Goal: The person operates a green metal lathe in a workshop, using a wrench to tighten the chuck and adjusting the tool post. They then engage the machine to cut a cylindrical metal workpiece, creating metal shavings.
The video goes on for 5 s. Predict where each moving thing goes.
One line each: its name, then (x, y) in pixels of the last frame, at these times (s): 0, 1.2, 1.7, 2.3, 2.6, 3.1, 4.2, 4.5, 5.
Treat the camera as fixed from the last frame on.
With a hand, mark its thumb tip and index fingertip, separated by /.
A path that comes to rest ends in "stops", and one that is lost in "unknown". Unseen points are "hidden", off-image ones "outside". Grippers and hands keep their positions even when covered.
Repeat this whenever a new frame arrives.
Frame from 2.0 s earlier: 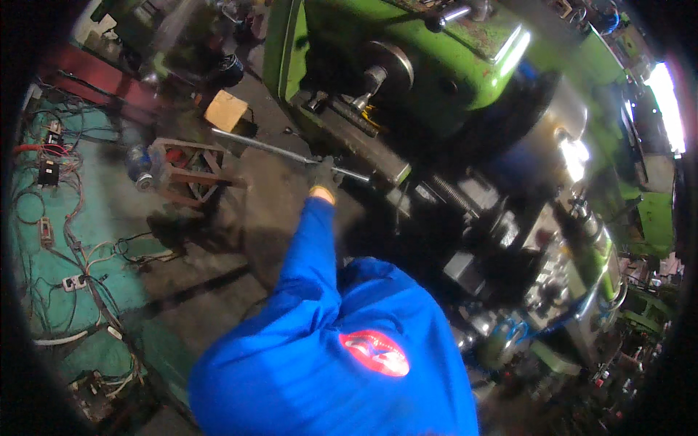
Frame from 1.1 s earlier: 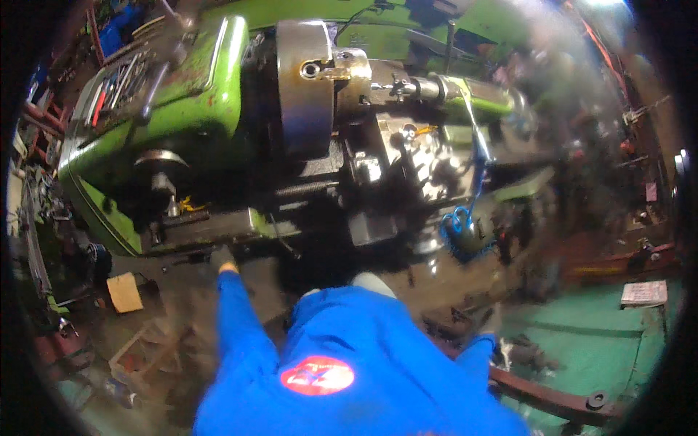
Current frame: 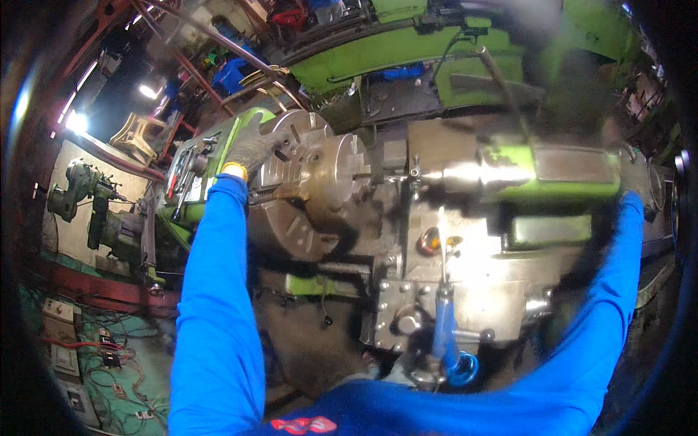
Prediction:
large round steel lathe chuck: (300, 183) (299, 186) (284, 181) (261, 187) (276, 185) (270, 191) stops
green lathe tailstock: (554, 174) (576, 174) (573, 185) stops
thin spindle control lever: (325, 311) (325, 311) (325, 311) hidden hidden hidden hidden (317, 298) (335, 303)
left hand: (285, 135)/(261, 113) (276, 143)/(255, 126) (285, 206)/(243, 189) (288, 219)/(236, 199) (310, 233)/(255, 206) (296, 245)/(251, 220) (221, 211)/(229, 212) (324, 284)/(318, 278) (335, 297)/(339, 298)
right hand: (624, 153)/(634, 147) (641, 159)/(651, 168) (588, 258)/(597, 247) (535, 252)/(548, 245) (532, 256)/(547, 251) (533, 254)/(545, 254) (532, 268)/(538, 253) (515, 263)/(535, 256) (526, 265)/(538, 268)

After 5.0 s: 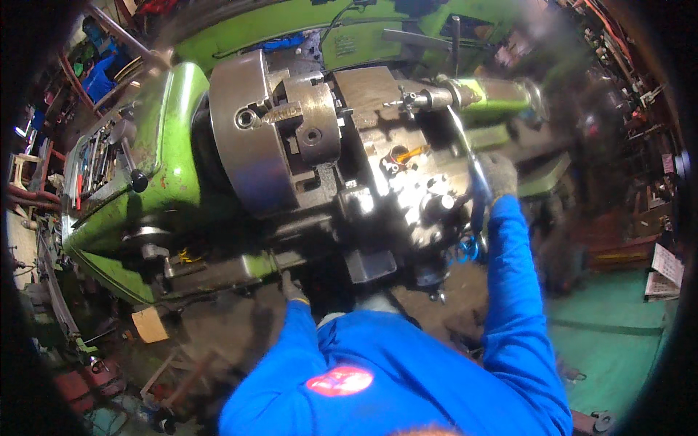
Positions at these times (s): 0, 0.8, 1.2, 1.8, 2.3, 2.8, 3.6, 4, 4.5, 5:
left hand: (287, 270)/(289, 269) (318, 245)/(315, 235) (405, 133)/(400, 119) (398, 114)/(387, 100) (399, 96)/(384, 80) (331, 78)/(321, 66) (176, 147)/(161, 134) (168, 148)/(155, 139) (166, 149)/(150, 139) (165, 150)/(147, 140)
right hand: (481, 152)/(484, 156) (481, 150)/(482, 155) (478, 151)/(482, 156) (479, 149)/(483, 157) (477, 149)/(480, 155) (475, 153)/(477, 147) (463, 149)/(462, 140) (426, 167)/(420, 143) (427, 153)/(423, 149) (418, 149)/(416, 141)

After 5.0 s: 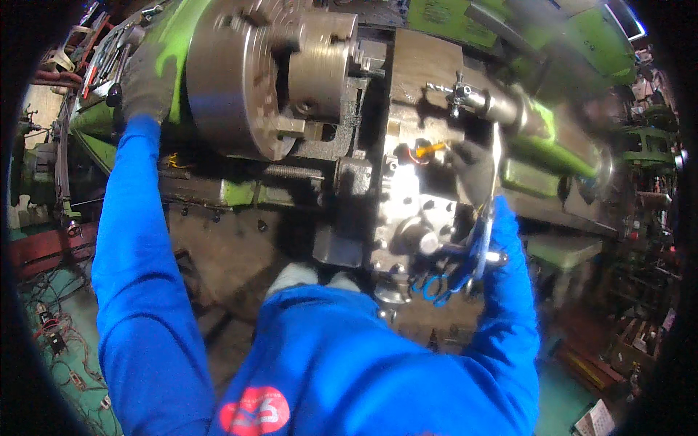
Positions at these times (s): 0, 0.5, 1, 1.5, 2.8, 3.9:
right hand: (450, 156)/(452, 145) (446, 167)/(446, 159) (446, 163)/(449, 156) (448, 161)/(449, 150) (445, 163)/(445, 154) (462, 158)/(463, 159)

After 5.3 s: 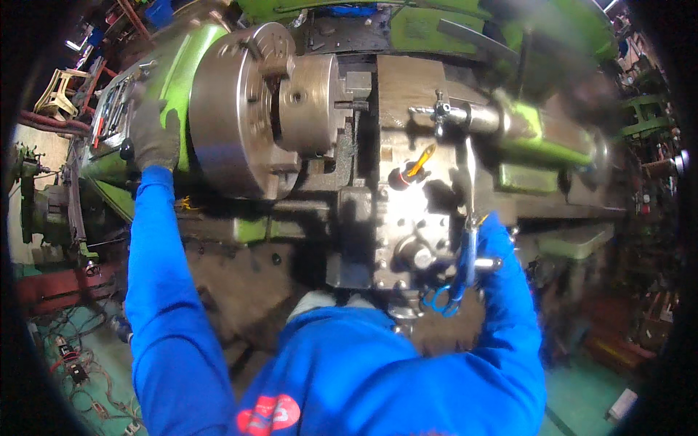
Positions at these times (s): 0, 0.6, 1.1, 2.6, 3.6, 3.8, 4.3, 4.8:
small yellow-handled brush: (421, 161) (421, 161) (421, 161) (421, 161) (430, 151) (411, 124) (383, 106) (381, 101)
right hand: (451, 171)/(452, 172) (456, 171)/(456, 170) (433, 186)/(432, 182) (448, 179)/(448, 175) (431, 137)/(429, 139) (417, 119)/(413, 121) (404, 112)/(403, 107) (405, 118)/(394, 92)

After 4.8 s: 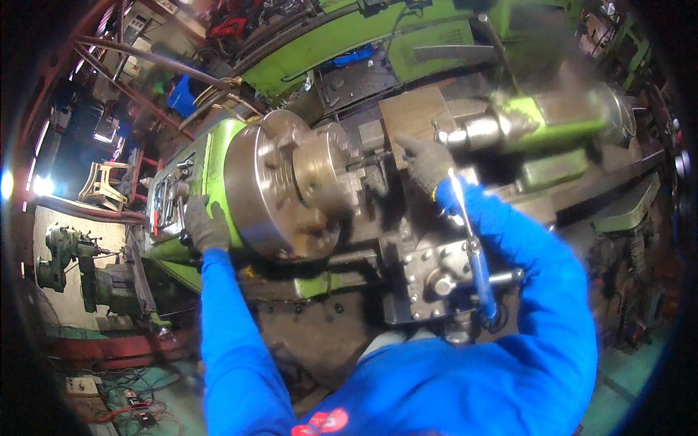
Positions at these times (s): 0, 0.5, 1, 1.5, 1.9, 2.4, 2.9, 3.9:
right hand: (413, 159)/(395, 139) (412, 164)/(400, 155) (404, 163)/(389, 151) (394, 163)/(384, 155) (401, 165)/(393, 157) (397, 163)/(389, 158) (409, 159)/(402, 156) (448, 167)/(436, 156)

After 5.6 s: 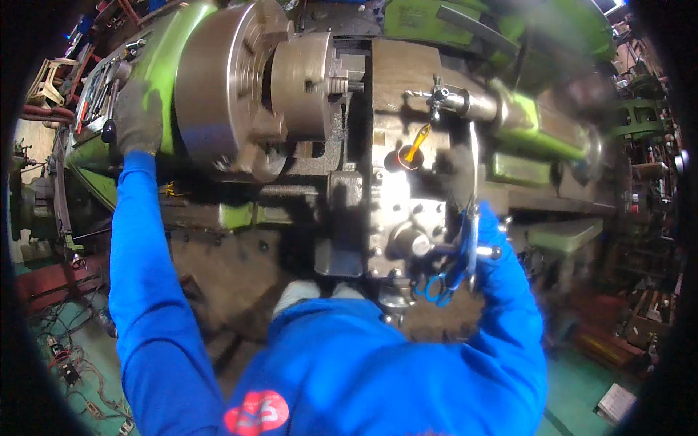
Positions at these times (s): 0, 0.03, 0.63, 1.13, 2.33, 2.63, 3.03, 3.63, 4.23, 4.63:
small yellow-handled brush: (417, 144) (417, 144) (417, 144) (417, 144) (423, 89) (400, 79) (388, 79) (389, 75) (368, 79) (386, 83)
right hand: (434, 169)/(436, 160) (434, 169)/(436, 160) (436, 164)/(433, 154) (451, 168)/(454, 156) (424, 86)/(424, 85) (412, 84)/(413, 81) (404, 97)/(402, 76) (394, 104)/(379, 76) (379, 100)/(367, 83) (397, 101)/(385, 85)

